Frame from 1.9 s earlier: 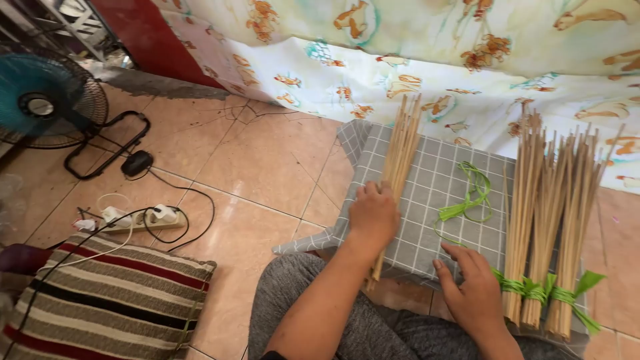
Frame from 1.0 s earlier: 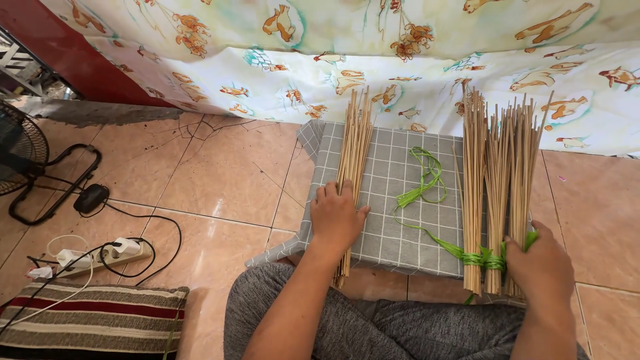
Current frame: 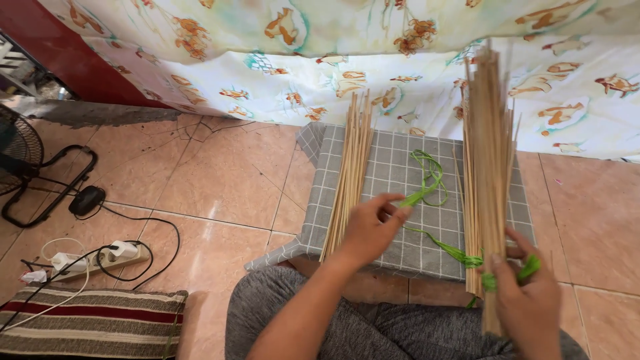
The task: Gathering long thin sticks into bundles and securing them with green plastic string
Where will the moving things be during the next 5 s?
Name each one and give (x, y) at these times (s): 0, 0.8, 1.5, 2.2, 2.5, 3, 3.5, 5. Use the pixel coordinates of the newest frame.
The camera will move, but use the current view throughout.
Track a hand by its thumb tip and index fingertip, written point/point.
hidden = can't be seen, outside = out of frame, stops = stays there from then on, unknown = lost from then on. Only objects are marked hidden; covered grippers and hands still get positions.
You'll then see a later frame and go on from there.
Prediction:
bundle of thin sticks: (491, 190) (361, 182) (349, 171) (348, 161) (344, 163) (358, 174) (335, 171) (383, 197)
green plastic string: (505, 277) (393, 266) (390, 250) (379, 257) (380, 254) (379, 261) (384, 262) (498, 250)
left hand: (406, 211)/(404, 199) (384, 191)/(382, 184) (361, 189)/(373, 162) (380, 185)/(381, 171) (375, 182)/(376, 170) (383, 189)/(386, 177) (352, 173)/(373, 165) (389, 201)/(398, 219)
right hand: (495, 264)/(504, 228) (405, 271)/(392, 254) (409, 256)/(403, 247) (395, 261)/(393, 258) (404, 262)/(400, 250) (399, 268)/(397, 260) (487, 245)/(427, 237) (529, 203)/(521, 200)

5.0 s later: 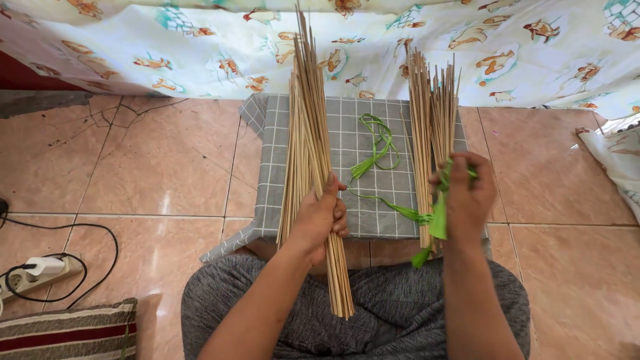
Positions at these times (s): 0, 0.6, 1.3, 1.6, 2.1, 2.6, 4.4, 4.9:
bundle of thin sticks: (321, 170) (327, 169) (319, 155) (364, 170) (322, 215) (308, 160) hidden hidden
bundle of thin sticks: (444, 140) (444, 140) (444, 140) (444, 140) (444, 140) (444, 140) (444, 140) (449, 157)
green plastic string: (440, 205) (440, 158) stops
green plastic string: (442, 219) (442, 219) (442, 219) (442, 219) (442, 219) (442, 219) (442, 219) (456, 208)
left hand: (331, 173)/(344, 191) (338, 183)/(315, 153) (327, 179)/(308, 145) (363, 201)/(355, 159) (327, 217)/(329, 187) (313, 177)/(299, 140) unknown
right hand: (462, 156)/(456, 154) (365, 211)/(365, 187) (370, 209)/(387, 192) (371, 206)/(389, 200) (379, 201)/(389, 192) (372, 209)/(384, 195) (480, 193)/(490, 182) (442, 207)/(463, 187)

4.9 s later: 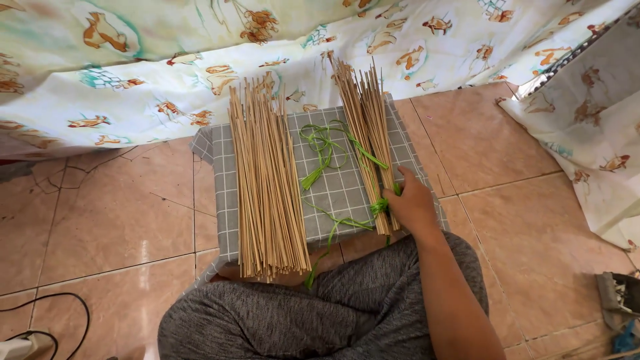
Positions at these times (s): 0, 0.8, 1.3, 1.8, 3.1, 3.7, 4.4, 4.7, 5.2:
bundle of thin sticks: (381, 147) (371, 152) (279, 148) (256, 149) (283, 152) (223, 165) (200, 163) (294, 196) (255, 185)
green plastic string: (396, 190) (414, 248) (355, 282) (356, 250) (331, 267) (340, 274) (343, 316) (381, 269) (382, 257)
right hand: (385, 193)/(401, 170) (406, 233)/(410, 197) (373, 219)/(343, 203) (356, 262)/(358, 237) (359, 274)/(357, 268) (421, 193)/(359, 188) (320, 292)/(316, 288) (388, 231)/(382, 238) (391, 221)/(382, 227)

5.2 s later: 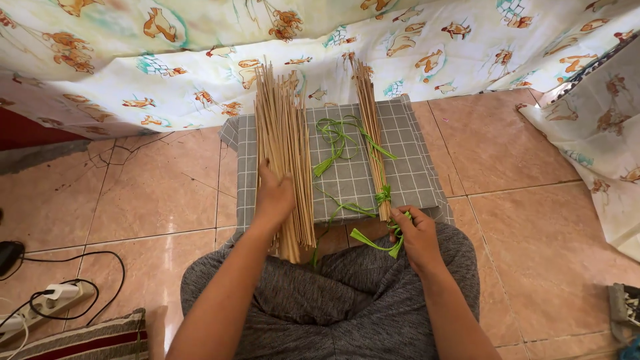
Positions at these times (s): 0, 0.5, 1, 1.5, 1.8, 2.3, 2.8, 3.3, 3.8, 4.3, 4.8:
bundle of thin sticks: (373, 142) (373, 142) (373, 142) (373, 142) (373, 142) (373, 142) (373, 142) (373, 142) (366, 137) (386, 123) (374, 132)
pile of loose thin sticks: (293, 165) (293, 165) (281, 159) (281, 159) (282, 160) (284, 158) (282, 154) (273, 162) stops
green plastic string: (385, 243) (380, 246) (378, 246) (374, 247) (375, 248) (376, 244) (344, 148) (331, 159) stops
green plastic string: (376, 200) (376, 200) (376, 200) (376, 200) (376, 200) (376, 200) (376, 200) (376, 200) (354, 189) (374, 195) (383, 188)
left hand: (288, 175)/(267, 161) (281, 176)/(265, 155) (284, 178)/(265, 161) (284, 173)/(273, 159) (286, 174)/(280, 160) (288, 170)/(267, 155) (266, 164)/(250, 160) (282, 169)/(264, 163) (287, 173)/(268, 166) (286, 176)/(268, 168) (283, 174)/(263, 163)
right hand: (395, 209)/(387, 215) (386, 213)/(381, 219) (385, 215)/(381, 220) (380, 216)/(378, 220) (378, 216)/(377, 221) (382, 214)/(378, 217) (339, 149)/(347, 138) (405, 163)/(407, 158) (380, 182)/(391, 156) (402, 178)/(417, 146) (402, 168)/(398, 152)

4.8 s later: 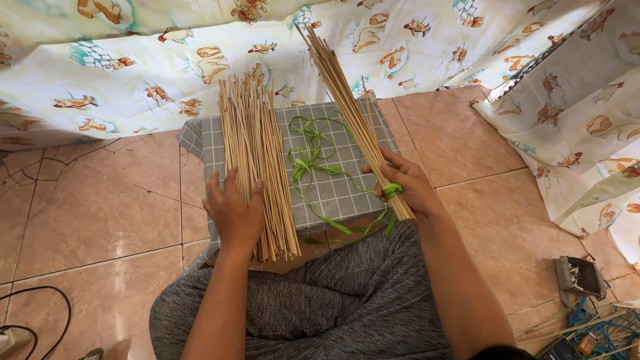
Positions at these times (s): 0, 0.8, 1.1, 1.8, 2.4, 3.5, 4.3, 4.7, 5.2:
bundle of thin sticks: (361, 130) (250, 135) (268, 126) (294, 128) (320, 162) (255, 134) (219, 140) (247, 188) (232, 163)
green plastic string: (390, 192) (313, 240) (323, 241) (331, 240) (338, 247) (343, 242) (386, 232) (329, 210) (329, 210)
left hand: (259, 179)/(236, 168) (292, 160)/(292, 154) (313, 160)/(313, 153) (326, 152)/(328, 152) (334, 164)/(336, 170) (289, 151)/(297, 169) (271, 185)/(268, 185) (280, 231)/(237, 200) (245, 189)/(222, 160)
right hand: (383, 165)/(377, 148) (337, 237)/(331, 232) (343, 240)/(340, 236) (354, 231)/(346, 224) (366, 231)/(365, 241) (427, 168)/(379, 159) (379, 178)/(374, 179) (336, 169)/(350, 136) (349, 181)/(357, 165)

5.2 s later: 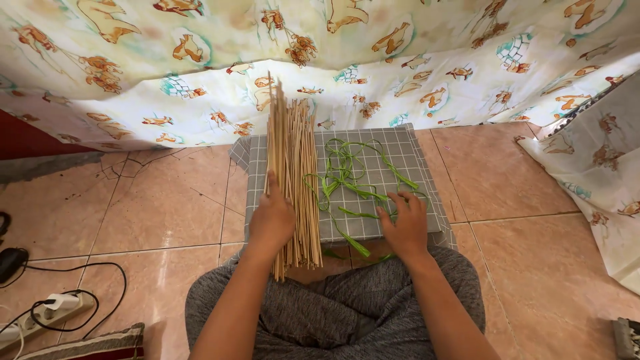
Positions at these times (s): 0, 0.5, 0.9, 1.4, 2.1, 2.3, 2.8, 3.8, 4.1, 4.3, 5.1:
pile of loose thin sticks: (300, 182) (300, 182) (294, 176) (270, 158) (244, 139) (259, 142) (266, 136) (283, 140) (284, 139) (286, 135) (289, 152)
left hand: (284, 202)/(269, 175) (293, 200)/(281, 167) (310, 197)/(286, 173) (315, 188)/(286, 170) (307, 174)/(281, 166) (312, 183)/(287, 172) (285, 177)/(269, 168) (326, 191)/(305, 171) (323, 187)/(306, 167) (290, 180)/(274, 163) (288, 195)/(271, 196)
right hand: (378, 208)/(388, 194) (379, 207)/(387, 198) (379, 207)/(385, 200) (380, 210)/(385, 203) (385, 200)/(390, 198) (382, 199)/(387, 197) (383, 196)/(387, 195) (382, 195)/(384, 193) (382, 195)/(385, 194) (384, 196)/(386, 194) (378, 202)/(381, 199)

